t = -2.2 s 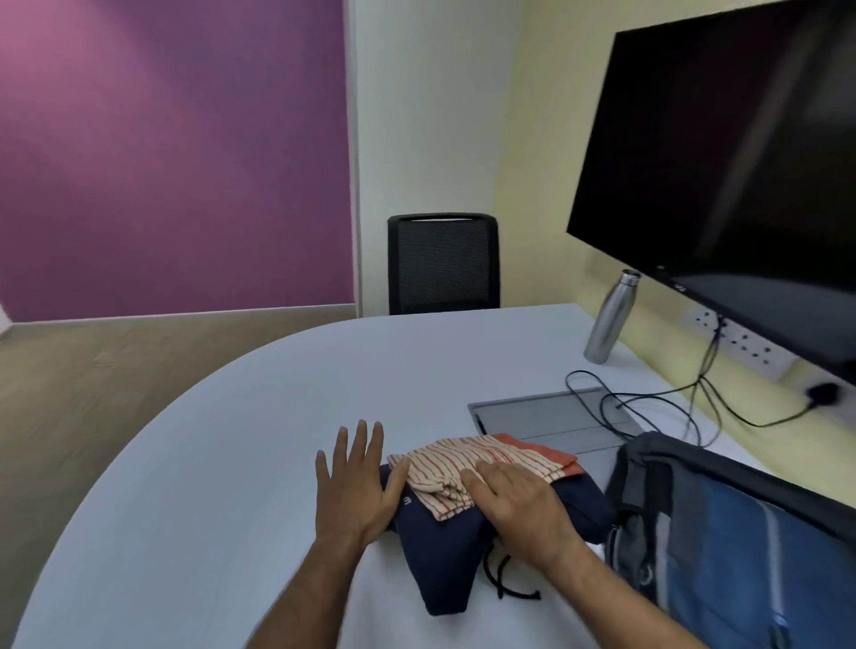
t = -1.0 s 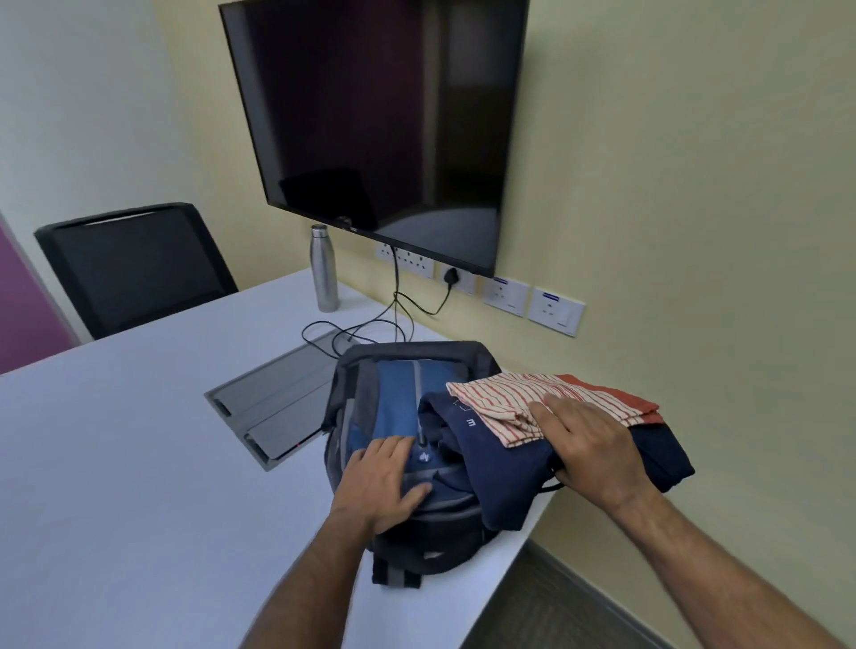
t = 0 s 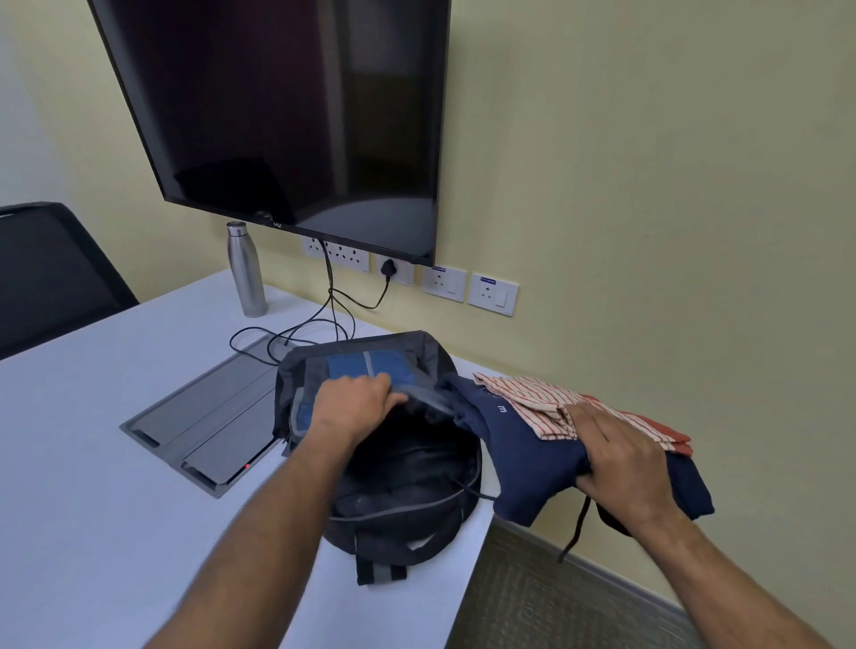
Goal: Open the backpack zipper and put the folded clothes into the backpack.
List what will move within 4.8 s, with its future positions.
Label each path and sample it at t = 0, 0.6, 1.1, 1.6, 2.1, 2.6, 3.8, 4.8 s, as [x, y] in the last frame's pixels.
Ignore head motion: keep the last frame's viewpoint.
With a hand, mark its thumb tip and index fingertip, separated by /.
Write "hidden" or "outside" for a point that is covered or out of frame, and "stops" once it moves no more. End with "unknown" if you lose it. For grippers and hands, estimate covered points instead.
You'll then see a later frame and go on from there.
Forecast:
stack of folded navy and orange-striped clothes: [575, 439] [478, 472] [397, 473] [387, 474] [385, 435] [382, 392] [395, 404] hidden
blue and black backpack: [384, 442] [377, 421] [378, 388] [374, 385] [374, 417] [375, 384] [388, 429] [390, 429]
left hand: [406, 385]/[376, 383] [389, 286]/[365, 306] [383, 287]/[358, 310] [383, 292]/[358, 313] [388, 300]/[360, 314] [386, 283]/[355, 297] [402, 344]/[373, 354] [410, 415]/[377, 408]
right hand: [588, 482]/[576, 419] [486, 544]/[463, 478] [407, 540]/[383, 496] [426, 564]/[391, 503] [411, 498]/[382, 449] [390, 418]/[376, 408] [418, 486]/[440, 480] [458, 458]/[469, 451]

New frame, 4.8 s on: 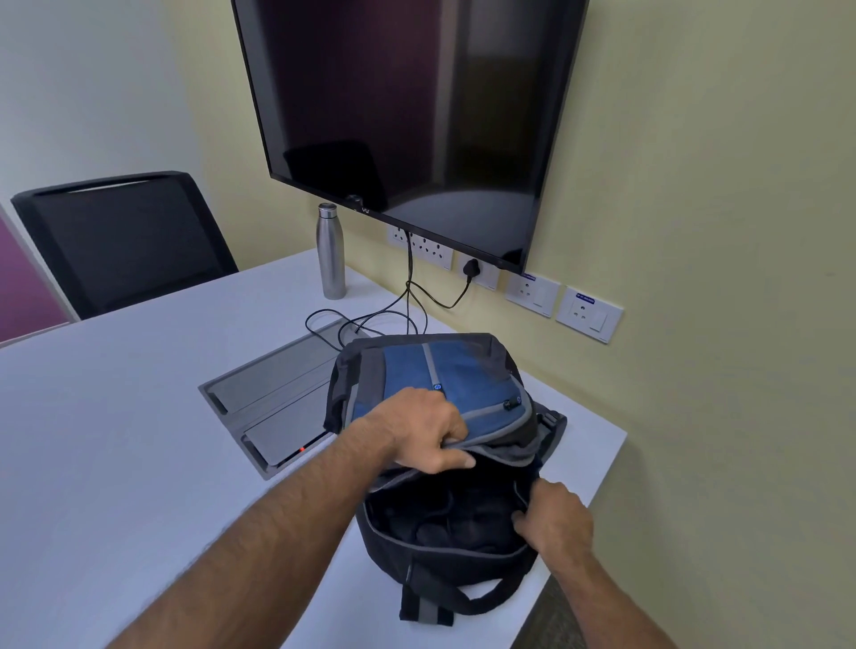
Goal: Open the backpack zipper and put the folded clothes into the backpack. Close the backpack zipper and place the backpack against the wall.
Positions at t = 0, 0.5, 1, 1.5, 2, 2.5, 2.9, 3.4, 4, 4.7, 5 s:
blue and black backpack: [444, 455] [439, 452] [437, 452] [439, 443] [439, 443] [438, 439] [435, 440] [432, 445] [434, 454] [435, 454] [436, 462]
left hand: [469, 454]/[432, 439] [445, 494]/[432, 482] [434, 444]/[403, 456] [324, 467]/[326, 457] [344, 456]/[351, 438] [350, 440]/[353, 437] [318, 462]/[329, 453] [310, 494]/[327, 486] [331, 543]/[343, 537] [368, 576]/[373, 563] [369, 574]/[371, 566]
right hand: [518, 508]/[532, 502] [565, 478]/[571, 493] [421, 376]/[433, 364] [394, 418]/[407, 370] [394, 430]/[409, 381] [391, 433]/[408, 383] [389, 432]/[407, 382] [385, 435]/[405, 383] [383, 438]/[406, 385] [380, 438]/[406, 385] [396, 446]/[410, 407]

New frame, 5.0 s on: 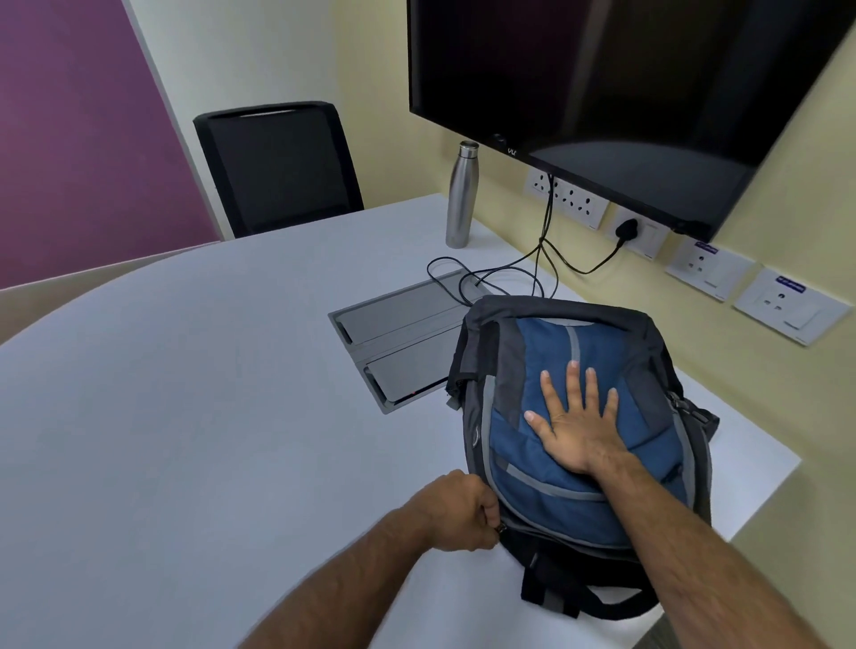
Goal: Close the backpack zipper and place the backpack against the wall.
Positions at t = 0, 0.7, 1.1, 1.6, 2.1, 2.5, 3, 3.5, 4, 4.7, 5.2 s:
left hand: [490, 534]/[491, 527] [493, 528]/[496, 524] [503, 522]/[502, 505] [494, 499]/[489, 498] [486, 501]/[485, 495] [491, 510]/[489, 497] [699, 581]/[680, 547] [686, 549]/[679, 539] [685, 556]/[674, 541] [680, 551]/[681, 540] [692, 510]/[680, 503]
right hand: [528, 413]/[546, 375] [499, 536]/[508, 530] [505, 533]/[506, 538] [534, 548]/[541, 561] [656, 582]/[668, 598] [721, 559]/[718, 566] [723, 567]/[716, 572] [721, 571]/[726, 567] [732, 499]/[734, 498] [704, 431]/[704, 429] [704, 443]/[695, 431]

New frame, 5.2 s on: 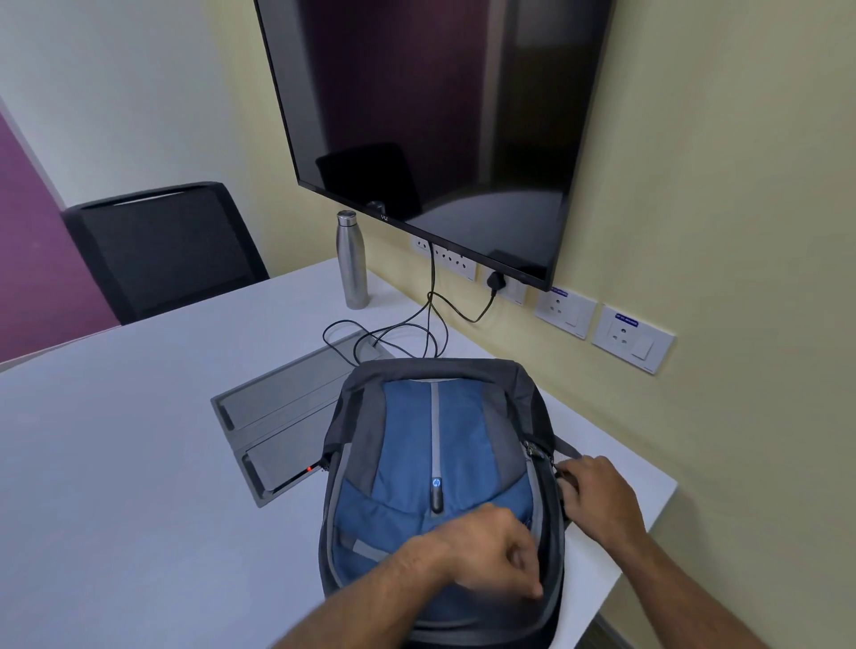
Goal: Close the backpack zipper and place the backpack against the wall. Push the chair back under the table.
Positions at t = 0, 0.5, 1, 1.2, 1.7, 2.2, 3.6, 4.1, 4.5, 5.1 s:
blue and black backpack: [441, 502] [442, 503] [447, 506] [456, 495] [502, 433] [505, 431] [612, 388] [613, 387] stops
left hand: [530, 578]/[522, 571] [358, 500]/[347, 493] [314, 443]/[361, 464] [292, 398]/[355, 418] [354, 365]/[379, 348] [414, 419]/[401, 388] [558, 320]/[536, 306] [573, 354]/[537, 297] [575, 468]/[528, 365] outside/[535, 546]
right hand: [568, 489]/[559, 478] [564, 638]/[530, 520] [574, 555]/[545, 499] [576, 505]/[565, 461] [636, 396]/[621, 392] [584, 481]/[622, 397] [697, 374]/[755, 356] [701, 376]/[800, 346] [666, 469]/[784, 413] outside

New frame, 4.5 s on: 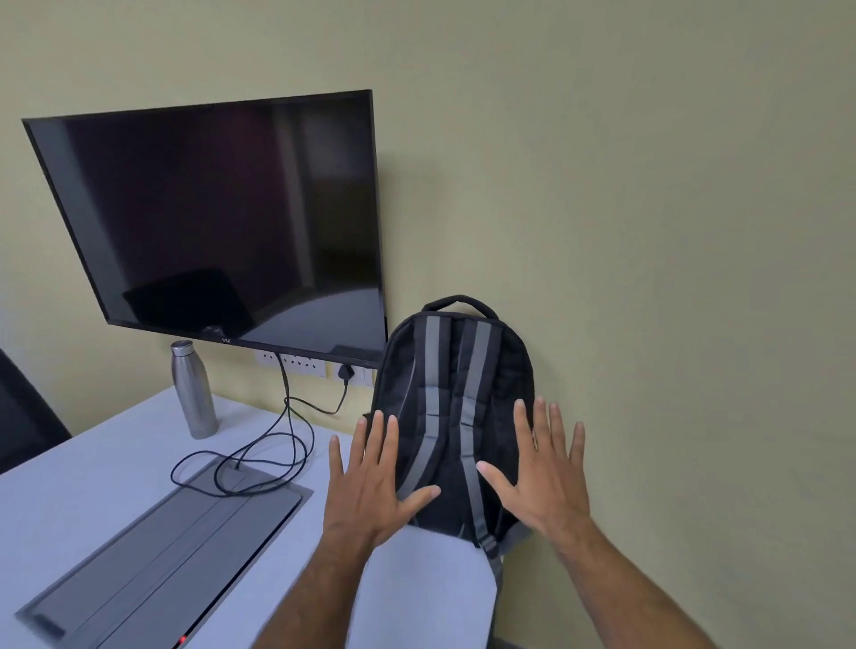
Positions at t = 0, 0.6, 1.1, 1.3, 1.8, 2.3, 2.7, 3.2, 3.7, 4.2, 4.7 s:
left hand: [435, 483]/[386, 426] outside/[418, 527] outside outside unknown
right hand: [484, 460]/[525, 404] outside/[613, 541] outside outside unknown

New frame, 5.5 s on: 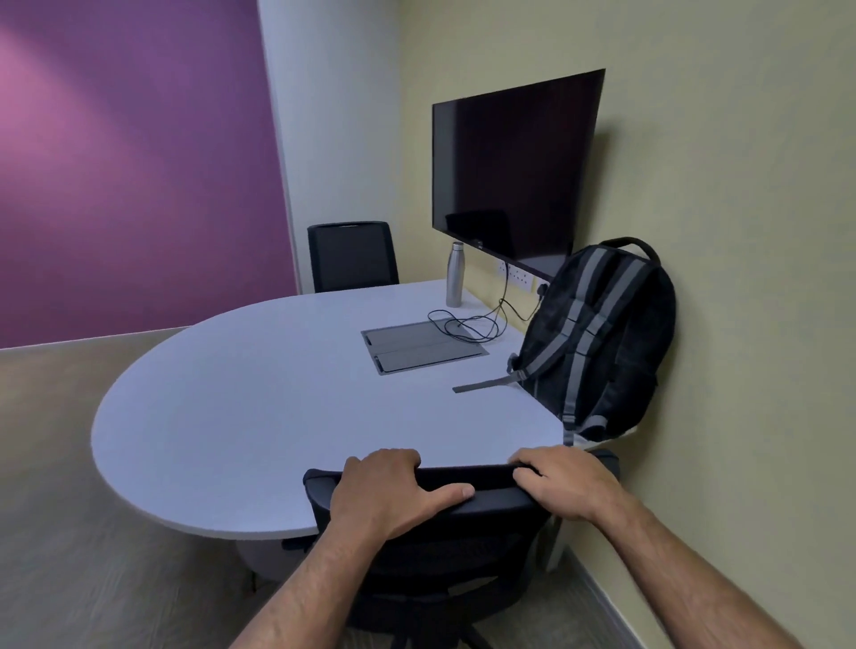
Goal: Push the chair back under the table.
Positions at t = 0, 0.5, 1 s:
black office chair: [452, 546] [461, 515] [457, 505]
left hand: [478, 483]/[413, 490] [508, 444]/[445, 449] [513, 433]/[449, 421]
right hand: [516, 463]/[509, 463] [533, 427]/[520, 429] [535, 415]/[523, 420]

